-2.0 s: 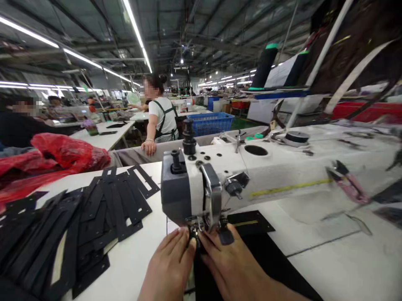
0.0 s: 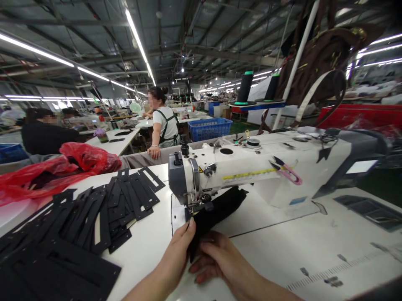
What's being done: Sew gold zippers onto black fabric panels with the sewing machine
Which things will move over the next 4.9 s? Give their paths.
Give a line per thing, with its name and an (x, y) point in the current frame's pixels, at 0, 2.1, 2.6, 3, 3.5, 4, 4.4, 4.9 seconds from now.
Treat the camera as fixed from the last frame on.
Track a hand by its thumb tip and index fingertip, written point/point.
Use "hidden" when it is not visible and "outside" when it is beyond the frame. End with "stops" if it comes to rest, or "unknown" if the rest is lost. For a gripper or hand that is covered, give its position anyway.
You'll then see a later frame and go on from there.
black fabric panel with framed gold zipper: (215, 213) (224, 231) (226, 224) (224, 226) (225, 224) (226, 222) (224, 219) (221, 219)
left hand: (199, 220)/(206, 230) (235, 273)/(257, 254) (255, 270)/(259, 245) (203, 238)/(208, 237) (186, 223)/(193, 220) (187, 222)/(194, 219) (189, 220)/(193, 219) (187, 218)/(192, 217)

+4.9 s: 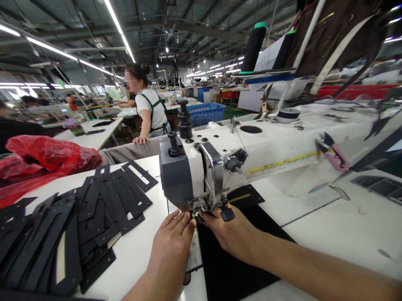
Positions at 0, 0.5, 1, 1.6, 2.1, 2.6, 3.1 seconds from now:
black fabric panel with framed gold zipper: (236, 223) (235, 221) (237, 218) (239, 222) (301, 292) outside hidden
left hand: (191, 228)/(197, 223) (189, 225)/(197, 223) (188, 225)/(195, 224) (186, 231)/(196, 230) (237, 281)/(225, 247) unknown
right hand: (211, 220)/(195, 217) (207, 219)/(198, 221) (209, 219)/(197, 222) (211, 224)/(200, 214) (320, 249)/(315, 228) outside/(355, 292) unknown

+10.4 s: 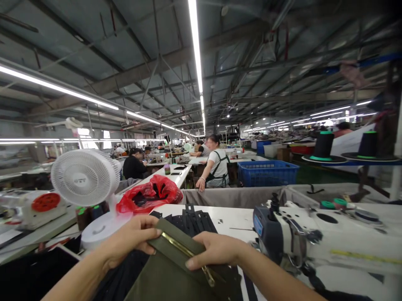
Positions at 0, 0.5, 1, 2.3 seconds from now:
olive green zippered pocket panel: (177, 269) (175, 240) (174, 237) (161, 225)
left hand: (167, 233)/(167, 233) (153, 214)/(151, 213) (155, 209)/(150, 216) (144, 204)/(135, 206)
right hand: (191, 273)/(186, 265) (203, 220)/(199, 224) (199, 213)/(200, 218) (182, 203)/(180, 206)

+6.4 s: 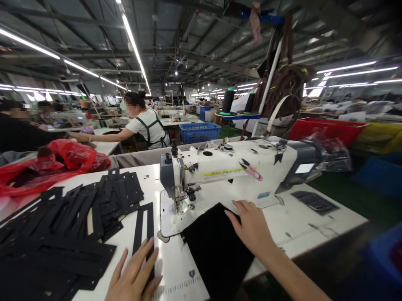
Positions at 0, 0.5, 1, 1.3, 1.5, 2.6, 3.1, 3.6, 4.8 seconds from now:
black fabric panel with gold zipper: (219, 249) (217, 254) (243, 245) (212, 251) (209, 251) (203, 235) (207, 240) (214, 256) (205, 249)
black slotted zipper frame strip: (144, 238) (137, 245) (137, 245) (137, 245) (137, 245) (137, 245) (137, 245) (137, 245) hidden
left hand: (158, 275)/(166, 247) (180, 241)/(182, 240) (171, 228)/(181, 229) (175, 269)/(177, 243) (199, 286)/(185, 232) (189, 231)/(183, 226) (182, 222)/(183, 215) (192, 263)/(188, 227) unknown
right hand: (226, 214)/(229, 208) (224, 219)/(229, 220) (271, 256)/(262, 243) (213, 282)/(207, 260) (214, 250)/(215, 229) unknown

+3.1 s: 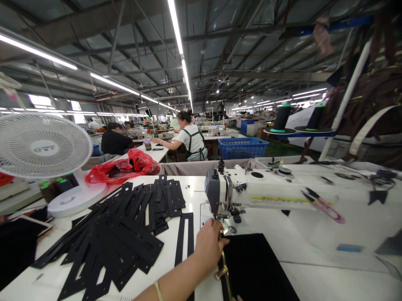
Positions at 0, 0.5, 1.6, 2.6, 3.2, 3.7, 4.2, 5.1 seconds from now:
black fabric panel with gold zipper: (252, 272) (264, 295) (252, 281) (256, 282) (254, 269) (254, 273) (255, 278) (252, 258)
black slotted zipper frame strip: (185, 244) (185, 244) hidden (232, 261) (242, 243) (242, 248) (233, 256) (227, 239)
left hand: (223, 239)/(225, 232) (235, 290)/(230, 247) unknown

